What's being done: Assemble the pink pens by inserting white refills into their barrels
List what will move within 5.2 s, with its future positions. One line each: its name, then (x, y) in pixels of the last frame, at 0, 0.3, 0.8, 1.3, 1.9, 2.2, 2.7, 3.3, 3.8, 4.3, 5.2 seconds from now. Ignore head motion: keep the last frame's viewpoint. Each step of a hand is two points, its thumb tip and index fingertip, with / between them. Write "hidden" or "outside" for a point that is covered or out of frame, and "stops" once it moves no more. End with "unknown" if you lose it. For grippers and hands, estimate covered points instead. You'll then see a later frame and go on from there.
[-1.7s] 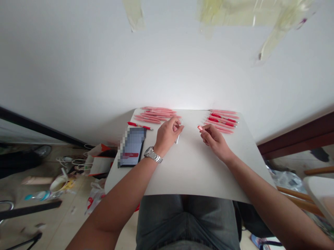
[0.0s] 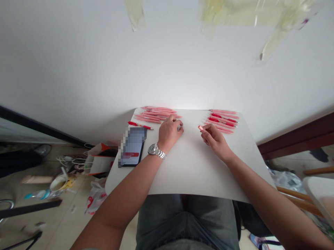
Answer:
left hand: (181, 127)/(182, 126) (181, 127)/(181, 126) (179, 127)/(180, 125) (178, 126)/(179, 125) (183, 123)/(185, 119) (194, 131)/(194, 126) (194, 130)/(194, 128) (190, 130)/(190, 129) (190, 131)/(190, 130) (189, 131)/(190, 130) (187, 134)/(188, 131)
right hand: (202, 131)/(203, 134) (203, 131)/(203, 133) (203, 131)/(203, 134) (203, 130)/(203, 133) (203, 130)/(202, 133) (202, 132)/(200, 133) (201, 132)/(199, 132) (206, 127)/(204, 126) (205, 127)/(202, 125) (203, 128)/(202, 128) (201, 130)/(202, 129)

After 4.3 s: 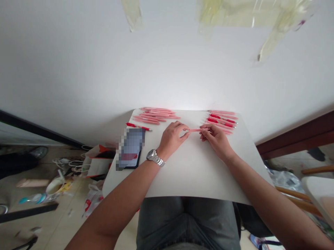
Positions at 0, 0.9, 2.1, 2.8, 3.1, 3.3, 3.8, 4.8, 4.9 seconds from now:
left hand: (188, 132)/(189, 131) (187, 135)/(187, 132) (187, 136)/(187, 134) (185, 135)/(185, 134) (185, 134)/(184, 134) (184, 134)/(183, 132) (182, 133)/(182, 133) (177, 130)/(180, 130) (178, 130)/(180, 131)

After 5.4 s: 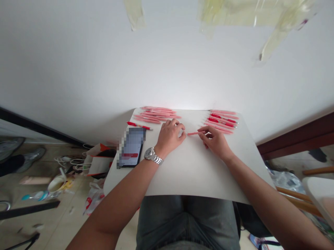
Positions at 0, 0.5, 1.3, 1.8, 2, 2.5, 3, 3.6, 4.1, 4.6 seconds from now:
pink pen barrel: (194, 133) (199, 129) (199, 129) (199, 129) (199, 129) (198, 131) stops
left hand: (184, 132)/(184, 130) (187, 135)/(189, 131) (183, 133)/(187, 134) (182, 134)/(184, 133) (184, 134)/(184, 133) (179, 134)/(182, 132) (189, 133)/(189, 131) (192, 132)/(192, 131) (188, 130)/(191, 125) (196, 141)/(196, 122)
right hand: (198, 133)/(199, 133) (204, 129)/(204, 129) (205, 128)/(205, 128) (205, 128)/(205, 128) (205, 128)/(205, 128) (204, 129)/(203, 129) (202, 131)/(201, 130) (199, 135)/(199, 132) (198, 135)/(196, 133) (198, 135)/(197, 137)

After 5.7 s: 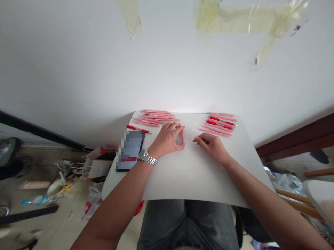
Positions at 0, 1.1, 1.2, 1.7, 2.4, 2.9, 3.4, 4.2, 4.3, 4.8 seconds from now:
left hand: (183, 143)/(186, 129) (166, 119)/(166, 128) (164, 119)/(164, 129) (164, 122)/(164, 130) (168, 122)/(166, 131) (170, 125)/(169, 134) (170, 126)/(167, 134) (170, 131)/(169, 132) stops
right hand: (196, 138)/(194, 143) (196, 138)/(195, 143) (196, 138)/(194, 143) (196, 138)/(195, 143) (197, 137)/(195, 143) (198, 135)/(197, 139) (198, 135)/(200, 140) stops

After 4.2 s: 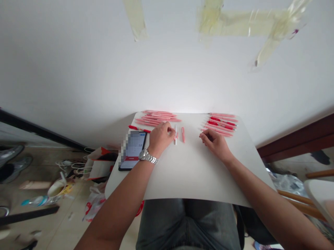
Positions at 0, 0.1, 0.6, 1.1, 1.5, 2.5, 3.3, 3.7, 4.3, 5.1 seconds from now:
pink pen barrel: (183, 135) (183, 135) (183, 135) (183, 135) (183, 135) (183, 135) (184, 135) (187, 135) (196, 138) (194, 136)
left hand: (172, 131)/(170, 132) (172, 131)/(171, 132) (171, 132)/(170, 133) (171, 131)/(170, 133) (170, 130)/(169, 132) (174, 130)/(174, 129) (183, 143)/(186, 122) (188, 143)/(190, 120) (196, 147)/(200, 124) (193, 138)/(195, 135)
right hand: (200, 135)/(202, 139) (200, 135)/(202, 140) (200, 135)/(202, 140) (200, 134)/(202, 139) (200, 135)/(202, 139) (200, 135)/(202, 140) (200, 135)/(202, 140) (201, 134)/(201, 139) (197, 139)/(195, 144) (198, 139)/(197, 142)

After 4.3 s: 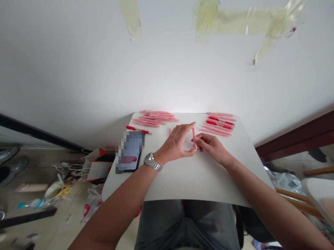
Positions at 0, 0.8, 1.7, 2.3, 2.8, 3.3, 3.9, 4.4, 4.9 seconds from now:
left hand: (194, 147)/(198, 123) (191, 138)/(193, 135) (171, 126)/(172, 126) (171, 129)/(171, 129) (172, 129)/(172, 129) (171, 129)/(172, 128) (178, 137)/(179, 132) (179, 137)/(178, 133) (179, 132)/(180, 127)
right hand: (196, 139)/(194, 144) (196, 139)/(196, 142) (198, 135)/(199, 139) stops

